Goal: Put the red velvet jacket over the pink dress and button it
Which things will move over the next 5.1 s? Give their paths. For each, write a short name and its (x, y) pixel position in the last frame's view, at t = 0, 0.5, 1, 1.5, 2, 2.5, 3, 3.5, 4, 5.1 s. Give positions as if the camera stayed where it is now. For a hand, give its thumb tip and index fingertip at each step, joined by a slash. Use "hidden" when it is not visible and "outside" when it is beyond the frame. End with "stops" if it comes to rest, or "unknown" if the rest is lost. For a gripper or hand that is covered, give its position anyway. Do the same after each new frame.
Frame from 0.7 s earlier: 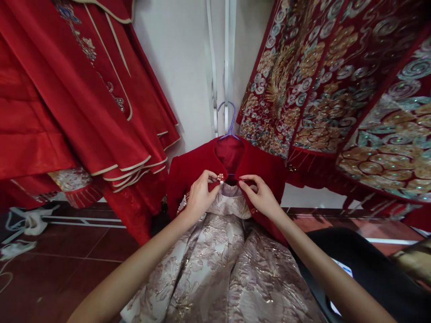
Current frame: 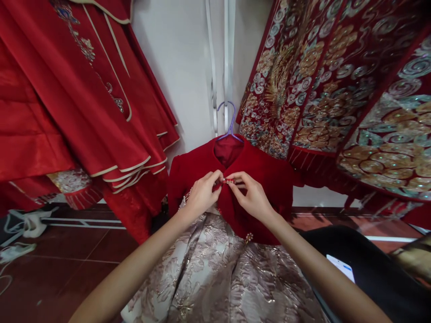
red velvet jacket: (232, 178) (231, 176) (232, 175) (232, 176) (232, 177) (231, 183) (228, 179) (230, 173) (226, 183) (227, 188)
left hand: (219, 187)/(224, 183) (220, 188)/(225, 183) (226, 186)/(225, 185) (226, 188)/(227, 189) (227, 187)/(229, 189) (227, 191)/(229, 181) (194, 212)/(199, 194) (180, 204)/(182, 193) (227, 249)/(230, 220) (200, 203)/(202, 195)
right hand: (232, 184)/(228, 180) (231, 183)/(227, 180) (231, 182)/(228, 178) (231, 182)/(231, 173) (233, 182)/(230, 173) (241, 178)/(242, 166) (235, 214)/(227, 192) (263, 187)/(264, 182) (265, 196)/(269, 178) (210, 206)/(211, 200)

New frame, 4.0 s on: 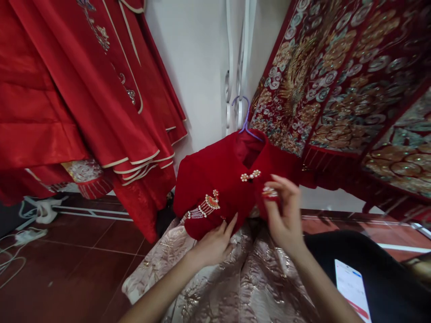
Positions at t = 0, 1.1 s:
left hand: (234, 247)/(238, 218) (209, 199)/(211, 191)
right hand: (281, 195)/(287, 177) (219, 202)/(220, 197)

